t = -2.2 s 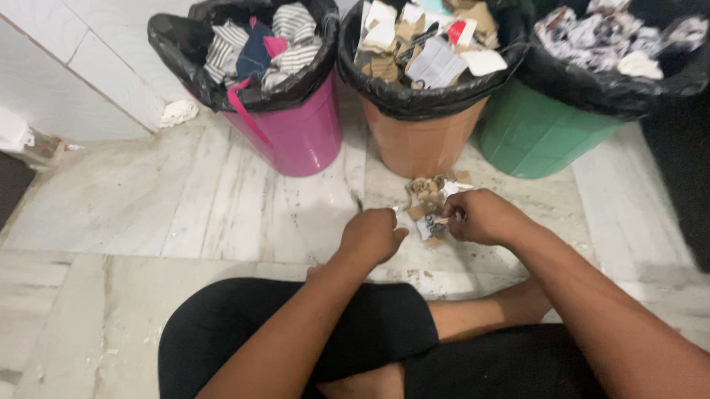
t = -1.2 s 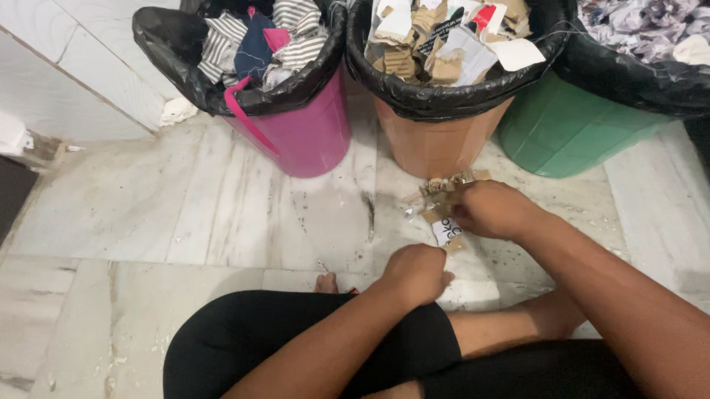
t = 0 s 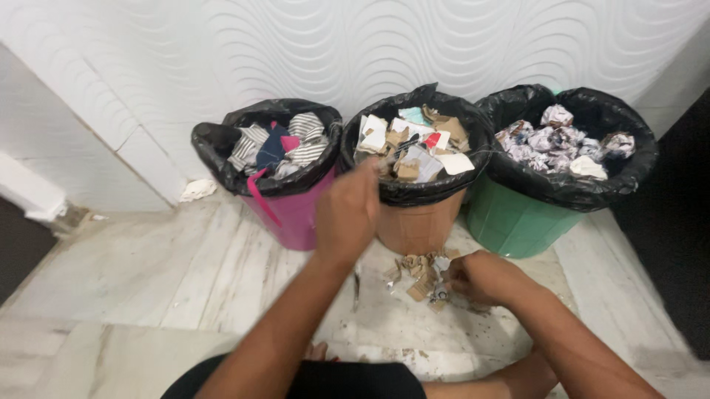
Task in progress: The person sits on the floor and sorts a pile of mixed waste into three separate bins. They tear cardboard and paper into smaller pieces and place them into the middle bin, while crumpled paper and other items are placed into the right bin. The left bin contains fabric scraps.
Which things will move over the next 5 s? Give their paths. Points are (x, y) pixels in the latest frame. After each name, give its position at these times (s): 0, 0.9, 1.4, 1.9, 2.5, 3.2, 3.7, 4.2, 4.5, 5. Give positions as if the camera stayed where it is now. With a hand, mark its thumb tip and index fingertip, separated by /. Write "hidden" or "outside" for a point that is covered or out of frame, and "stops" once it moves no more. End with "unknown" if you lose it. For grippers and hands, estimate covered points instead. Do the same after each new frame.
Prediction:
small white paper scrap: hidden (440, 287) (440, 287) (440, 287) (451, 280) (472, 188) hidden hidden hidden hidden
crumpled cardboard scrap: (475, 302) (475, 302) (475, 302) (475, 302) (475, 302) (475, 302) (475, 302) (475, 302) (461, 292) (465, 288)
left hand: (373, 176)/(374, 164) (371, 194)/(358, 171) (350, 354)/(320, 342) (373, 248)/(362, 241) (376, 294)/(388, 269) (413, 289)/(407, 278) (413, 290)/(408, 274) (370, 290)/(377, 285) (381, 281)/(386, 272) (387, 283)/(390, 283)
right hand: (453, 287)/(455, 282) (487, 304)/(506, 304) (489, 303)/(490, 303) (454, 294)/(463, 279) (452, 276)/(452, 266) (465, 196)/(473, 182) (485, 204)/(502, 217) (476, 307)/(487, 291) (473, 308)/(478, 292) (469, 290)/(478, 275)

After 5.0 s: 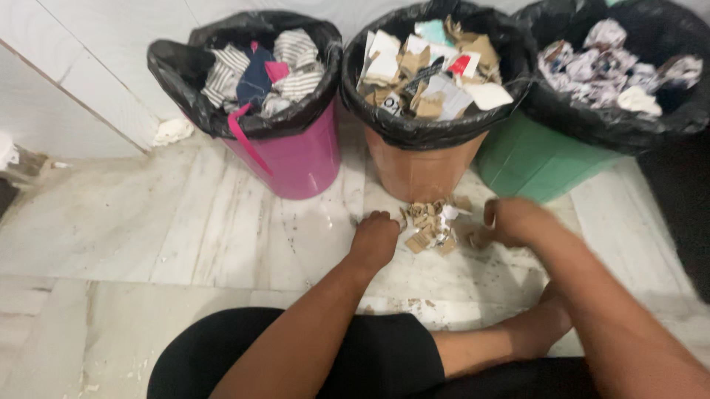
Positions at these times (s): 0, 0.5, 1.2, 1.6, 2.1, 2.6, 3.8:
tiny silvery white scrap: hidden hidden (401, 228) (421, 88) hidden hidden hidden
crumpled cardboard scrap: (477, 237) (474, 234) (468, 224) (457, 232) hidden hidden hidden
torn brown cardboard strip: hidden (421, 205) (421, 205) (421, 205) (421, 205) (417, 210) (433, 115)
left hand: (391, 231)/(393, 232) (384, 236)/(390, 233) (398, 232)/(396, 231) (424, 90)/(423, 87) (355, 109)/(358, 101) (408, 210)/(415, 196) (442, 148)/(442, 127)
right hand: (482, 240)/(492, 223) (483, 249)/(489, 240) (478, 249)/(481, 225) (468, 255)/(467, 256) (523, 107)/(522, 112) (469, 217)/(465, 206) (466, 238)/(465, 229)

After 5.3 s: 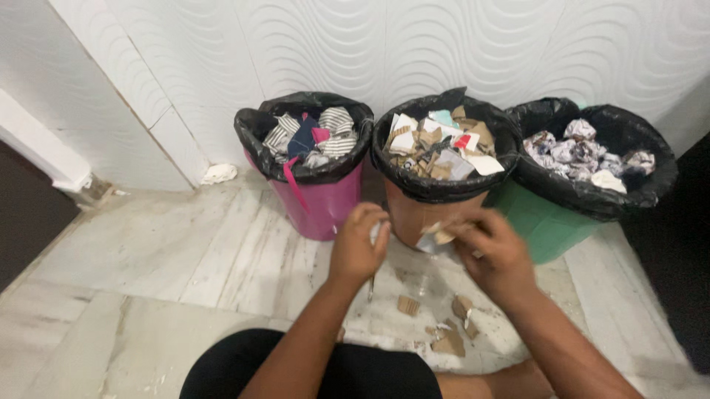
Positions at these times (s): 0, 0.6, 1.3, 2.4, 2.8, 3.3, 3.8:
white-faced cardboard piece: (436, 236) (447, 184) stops
square corrugated cardboard scrap: (408, 305) (408, 305) (416, 312) (427, 297) (441, 154) hidden hidden
left hand: (386, 226)/(384, 217) (409, 276)/(410, 266) (404, 319)/(406, 306) (422, 300)/(423, 295) (439, 159)/(433, 122) (391, 221)/(394, 213) (416, 246)/(418, 240)
right hand: (453, 245)/(450, 230) (488, 246)/(483, 235) (465, 313)/(470, 305) (477, 319)/(475, 311) (451, 351)/(451, 326) (462, 351)/(462, 343) (458, 361)/(466, 349)

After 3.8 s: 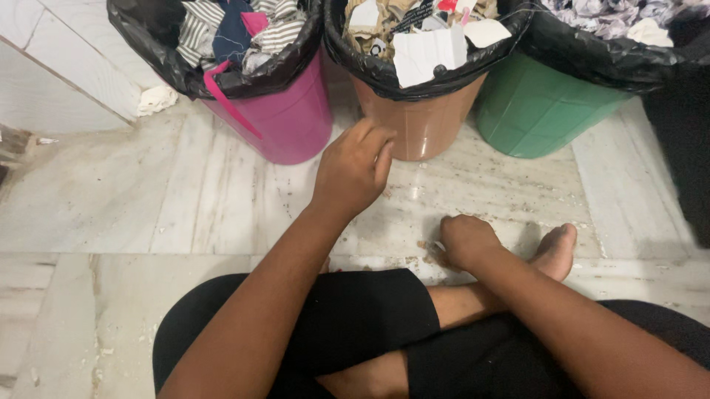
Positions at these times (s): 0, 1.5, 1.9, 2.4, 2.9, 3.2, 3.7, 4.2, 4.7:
triangular cardboard scrap: (440, 256) hidden (477, 191) (443, 181) (441, 172) (431, 157) outside outside outside
left hand: (390, 146)/(392, 137) (393, 167)/(389, 163) (394, 169)/(392, 164) (433, 189)/(430, 167) (434, 180)/(434, 172) (433, 170)/(433, 159) (391, 21)/outside (424, 74)/(429, 34) (455, 29)/outside
right hand: (448, 261)/(456, 248) (464, 241)/(473, 234) (469, 194)/(477, 192) (459, 191)/(448, 172) (446, 176)/(458, 168) (459, 155)/(463, 146) (481, 142)/(477, 129) (450, 150)/(455, 142) (440, 167)/(444, 160)

